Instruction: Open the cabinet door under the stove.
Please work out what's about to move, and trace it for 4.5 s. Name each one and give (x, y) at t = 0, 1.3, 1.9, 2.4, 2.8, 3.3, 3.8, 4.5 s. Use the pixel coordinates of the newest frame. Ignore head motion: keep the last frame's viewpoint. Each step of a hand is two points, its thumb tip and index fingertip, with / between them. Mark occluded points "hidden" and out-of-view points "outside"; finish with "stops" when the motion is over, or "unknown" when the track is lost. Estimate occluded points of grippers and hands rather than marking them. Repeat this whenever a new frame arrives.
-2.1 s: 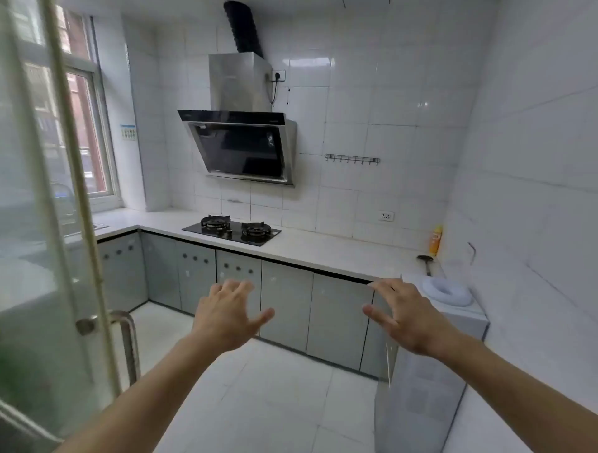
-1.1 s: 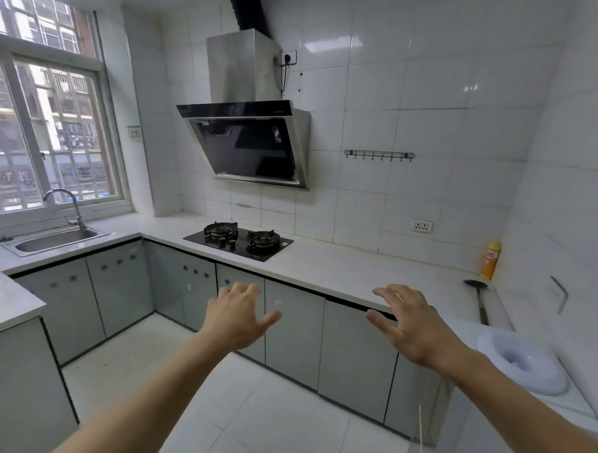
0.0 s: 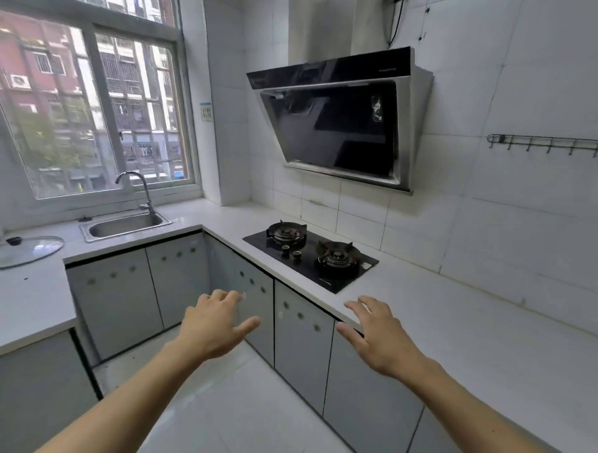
grey cabinet door with vent holes: (255, 308) (255, 308) (255, 308) (255, 308) (255, 308) (250, 290) (248, 284) (234, 281)
left hand: (260, 316)/(241, 293) (259, 233)/(252, 230) (263, 242)/(259, 239) (258, 255)/(256, 253) (261, 256)/(261, 263) (257, 261)/(267, 272) (257, 266)/(258, 269) (233, 282)/(230, 279)
right hand: (339, 321)/(347, 299) (284, 236)/(292, 233) (283, 248)/(291, 247) (277, 264)/(281, 260) (282, 272)/(281, 268) (281, 280)/(281, 272) (284, 272)/(282, 268) (265, 268)/(270, 264)

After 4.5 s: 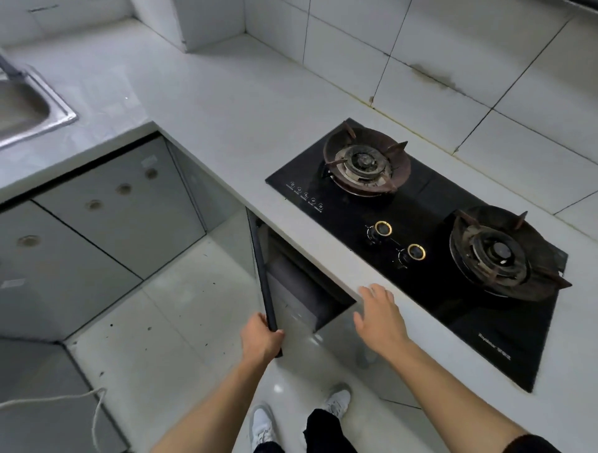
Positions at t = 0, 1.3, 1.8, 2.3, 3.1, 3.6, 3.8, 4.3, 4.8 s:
grey cabinet door with vent holes: (262, 280) (210, 276) (206, 272) (217, 252) stops
left hand: (279, 335)/(270, 329) (182, 311)/(177, 290) (178, 298)/(162, 254) (196, 289)/(174, 256) (339, 316)/(327, 272) (345, 286)/(347, 253) (335, 285)/(341, 258) (334, 279)/(348, 262) (316, 273)/(347, 264)
right hand: (355, 309)/(360, 291) (310, 299)/(327, 264) (311, 298)/(328, 260) (325, 296)/(338, 263) (436, 371)/(459, 335) (427, 360)/(461, 338) (403, 363)/(440, 347) (388, 351)/(406, 353) (405, 338)/(371, 319)

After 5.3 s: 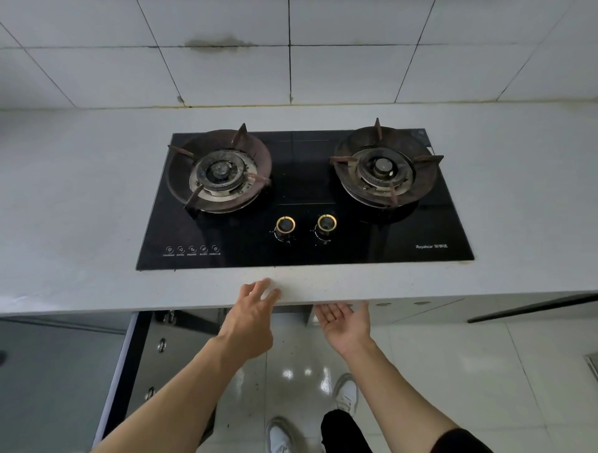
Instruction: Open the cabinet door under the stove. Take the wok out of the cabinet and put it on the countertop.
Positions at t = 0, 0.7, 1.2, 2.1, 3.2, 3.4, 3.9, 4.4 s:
grey cabinet door with vent holes: (378, 313) (389, 334) (401, 353) (446, 375) (473, 383) (409, 354) stops
left hand: (260, 322)/(281, 286) (263, 329)/(276, 295) (333, 341)/(342, 300) (380, 340)/(389, 302) (383, 354)/(378, 321) (358, 378)/(355, 336) (301, 370)/(292, 341) (299, 336)/(294, 319)
right hand: (361, 295)/(332, 300) (343, 364)/(343, 372) (380, 422)/(383, 430) outside/(527, 452) (531, 450)/(553, 433) (491, 442)/(512, 418) (384, 384)/(390, 361) (340, 337)/(344, 312)

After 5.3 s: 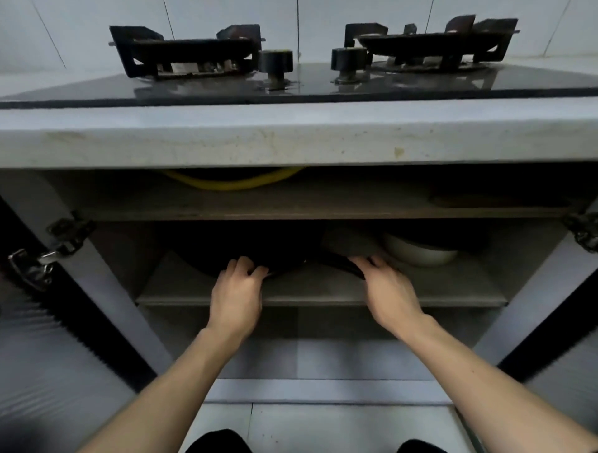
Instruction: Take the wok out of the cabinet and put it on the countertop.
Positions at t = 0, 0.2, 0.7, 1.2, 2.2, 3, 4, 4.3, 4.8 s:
black wok with long handle: (245, 246) (251, 253) (256, 266) (256, 264) (252, 285) hidden hidden hidden outside
left hand: (250, 293)/(259, 275) (246, 307)/(260, 290) (252, 346)/(272, 316) (260, 339)/(269, 317) (219, 372)/(236, 355) unknown
right hand: (377, 285)/(352, 253) (382, 301)/(362, 268) (402, 333)/(383, 294) (404, 325)/(368, 296) (432, 345)/(390, 312) unknown

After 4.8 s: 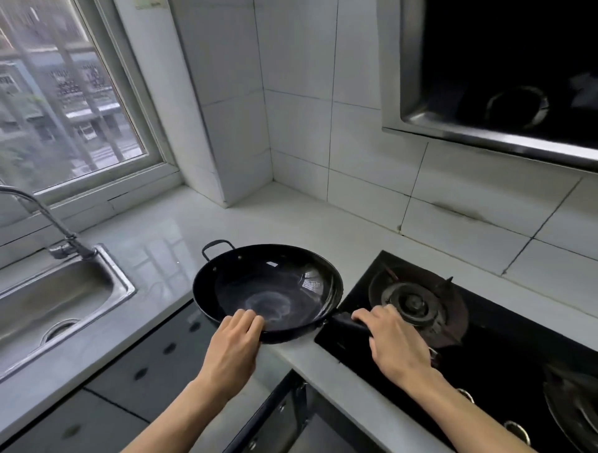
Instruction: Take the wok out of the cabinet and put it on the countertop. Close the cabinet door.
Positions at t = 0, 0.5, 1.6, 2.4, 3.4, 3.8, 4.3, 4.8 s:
grey cabinet door with vent holes: (276, 420) (276, 420) (276, 420) (276, 420) (276, 420) (256, 452) outside outside
black wok with long handle: (268, 291) (270, 274) (274, 262) (273, 261) (278, 263) stops
left hand: (249, 348)/(257, 341) (255, 315)/(260, 307) (247, 311)/(256, 302) (256, 329)/(261, 312) outside/(217, 443) outside outside outside
right hand: (378, 335)/(353, 315) (362, 302)/(341, 285) (337, 307)/(327, 288) (352, 330)/(350, 309) outside/(337, 436) outside outside outside

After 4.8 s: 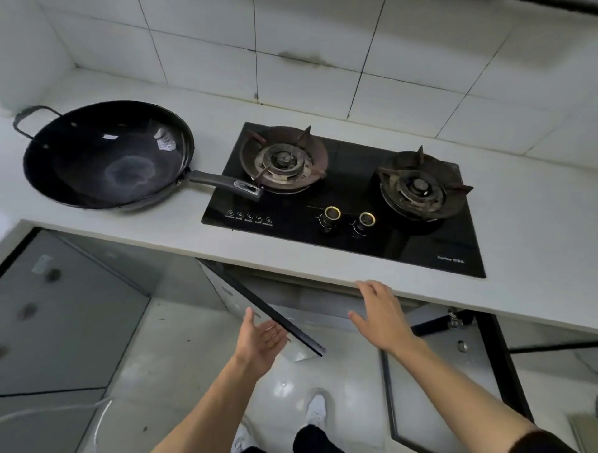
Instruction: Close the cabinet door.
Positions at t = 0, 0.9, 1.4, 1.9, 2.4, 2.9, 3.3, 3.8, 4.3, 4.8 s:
grey cabinet door with vent holes: (262, 313) (261, 290) (260, 291) (259, 299) stops
grey cabinet door with vent holes: (458, 374) (458, 374) (458, 374) (458, 374) (458, 374) (458, 374) (494, 417) (474, 406) (434, 385) (407, 350)
left hand: (252, 308)/(277, 326) (271, 267)/(296, 283) (287, 266)/(294, 283) (338, 283)/(325, 290) (420, 347)/(404, 315) (502, 400)/(483, 354) (523, 431)/(499, 383) (477, 420)/(451, 379) (390, 387)/(372, 355) (332, 344)/(316, 323)
right hand: (347, 309)/(357, 279) (362, 308)/(367, 272) (364, 311)/(369, 276) (397, 317)/(407, 284) (510, 425)/(532, 387) outside outside outside (489, 437)/outside (423, 363)/(391, 382)

